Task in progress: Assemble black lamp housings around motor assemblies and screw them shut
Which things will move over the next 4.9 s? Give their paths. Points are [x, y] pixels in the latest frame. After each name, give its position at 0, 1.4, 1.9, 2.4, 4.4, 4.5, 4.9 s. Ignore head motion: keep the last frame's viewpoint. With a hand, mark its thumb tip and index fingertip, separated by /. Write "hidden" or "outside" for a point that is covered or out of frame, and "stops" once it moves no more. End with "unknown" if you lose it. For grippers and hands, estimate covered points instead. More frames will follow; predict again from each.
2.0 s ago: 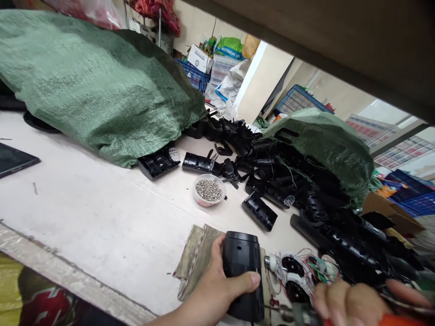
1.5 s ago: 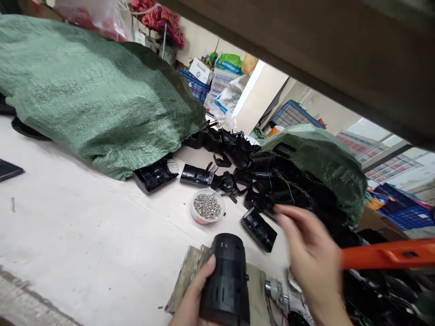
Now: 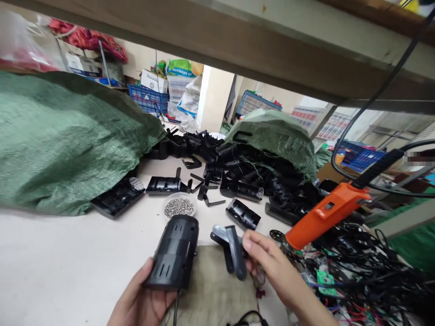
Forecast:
black cylindrical lamp housing: [174, 253] [178, 251] [180, 254] [194, 272] [200, 268] [200, 267] [193, 274]
black U-shaped bracket: [235, 251] [242, 177] [234, 251] [221, 274] [224, 262] stops
black U-shaped bracket: [222, 243] [188, 201] stops
left hand: [167, 262]/[174, 238] [171, 256]/[168, 243] [166, 269]/[168, 242] [191, 301]/[183, 248] [197, 278]/[191, 247] [197, 278]/[192, 252] [196, 284]/[193, 264]
right hand: [235, 241]/[241, 256] [249, 180]/[246, 192] [244, 243]/[245, 267] [233, 262]/[232, 293] [231, 228]/[216, 219] [220, 227]/[203, 224] [191, 226]/[174, 235]

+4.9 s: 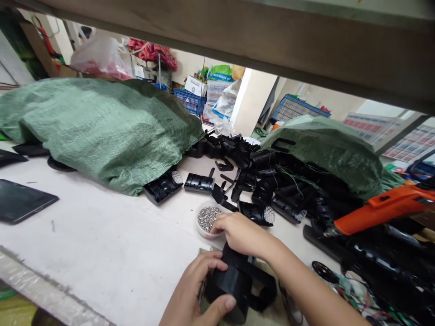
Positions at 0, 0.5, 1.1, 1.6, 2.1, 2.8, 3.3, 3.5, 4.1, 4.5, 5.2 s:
black cylindrical lamp housing: [230, 283] [232, 275] [232, 275] [232, 275] [232, 275] [235, 276] [236, 277] [235, 276] [234, 275] [236, 274] [247, 269]
orange electric screwdriver: [387, 207] [406, 227] [410, 282] hidden hidden hidden hidden hidden hidden [235, 197] hidden
small silver screw: hidden hidden hidden [227, 307] [223, 298] [232, 260] [231, 263] [231, 263] [227, 259] [230, 259] hidden
left hand: [232, 296]/[227, 272] [217, 229]/[219, 231] [216, 258]/[214, 274] [227, 287]/[225, 312] [224, 281]/[224, 307] [242, 313]/[237, 257] [241, 311]/[238, 257] unknown
right hand: [225, 230]/[208, 235] [358, 222]/[410, 218] [391, 265]/[374, 248] outside/[348, 279] [365, 300]/[324, 310] [297, 198]/[280, 194] [296, 200]/[277, 195] [295, 201]/[277, 196] [277, 206]/[272, 207] [287, 213]/[281, 210] unknown

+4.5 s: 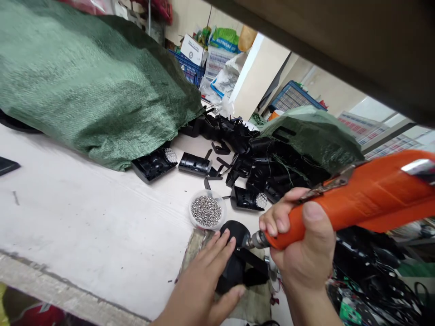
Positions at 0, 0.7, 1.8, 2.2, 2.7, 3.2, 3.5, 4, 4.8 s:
black cylindrical lamp housing: [232, 256] [245, 253] [245, 253] [245, 253] [245, 253] [278, 286] [234, 292] [235, 294] [231, 300]
orange electric screwdriver: [357, 197] outside outside outside outside outside outside outside outside
black U-shaped bracket: [255, 263] [256, 263] [256, 263] [256, 263] [256, 263] [279, 272] [208, 274] [216, 280] [210, 291]
small silver screw: hidden hidden [242, 261] [252, 267] [258, 271] [346, 318] outside [312, 320] [301, 324]
left hand: [235, 288]/[238, 241] [206, 203]/[210, 206] [239, 262]/[235, 243] [242, 263]/[239, 249] [253, 270]/[242, 250] [280, 284]/[281, 261] [224, 285]/[205, 283] [230, 281]/[215, 290] [222, 292]/[206, 291]
right hand: [313, 207]/[299, 202] outside/[434, 301] unknown

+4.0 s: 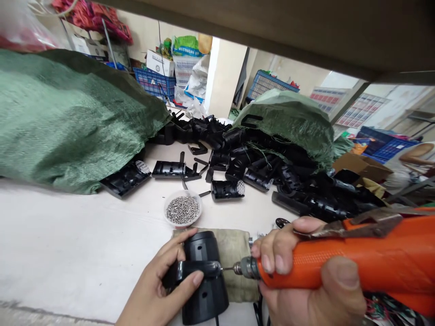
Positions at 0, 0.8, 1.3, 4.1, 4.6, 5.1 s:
black cylindrical lamp housing: [203, 276] [198, 282] [197, 284] hidden hidden hidden
orange electric screwdriver: [357, 260] [357, 278] [352, 278] [340, 201] stops
black U-shaped bracket: [190, 270] [184, 281] [185, 281] hidden hidden hidden
black housing half with clear lens: [227, 189] [227, 189] [227, 189] hidden [238, 255] [238, 255]
small silver screw: [222, 269] [218, 276] [206, 283] hidden hidden hidden
left hand: [197, 266]/[183, 278] [188, 278]/[171, 280] [189, 277]/[173, 279] unknown
right hand: [361, 260]/[304, 230] [380, 289]/[318, 238] [349, 290]/[300, 241] [343, 292]/[334, 274] [381, 274]/[372, 274] outside

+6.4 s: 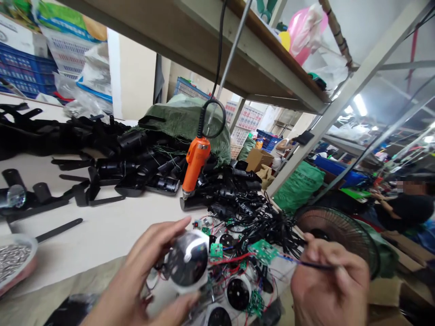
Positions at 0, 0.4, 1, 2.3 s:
black housing half with clear lens: [75, 311] [75, 311] [75, 311] [70, 323]
motor assembly with disc and wired circuit board: [187, 263] [150, 282] outside [53, 296]
right hand: [332, 262]/[328, 265] [255, 224]/[246, 225] [116, 305]/[104, 310] [68, 307]/[55, 309]

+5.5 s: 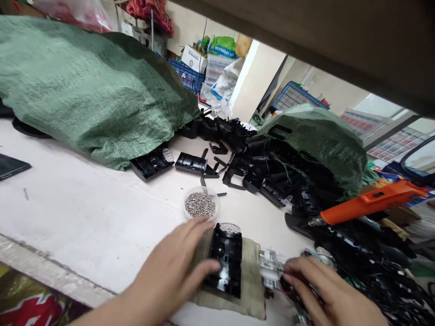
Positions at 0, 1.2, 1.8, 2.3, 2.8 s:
left hand: [215, 250]/[215, 217] [213, 284]/[215, 231] [216, 276]/[215, 232] [214, 280]/[219, 237] [214, 283]/[223, 242]

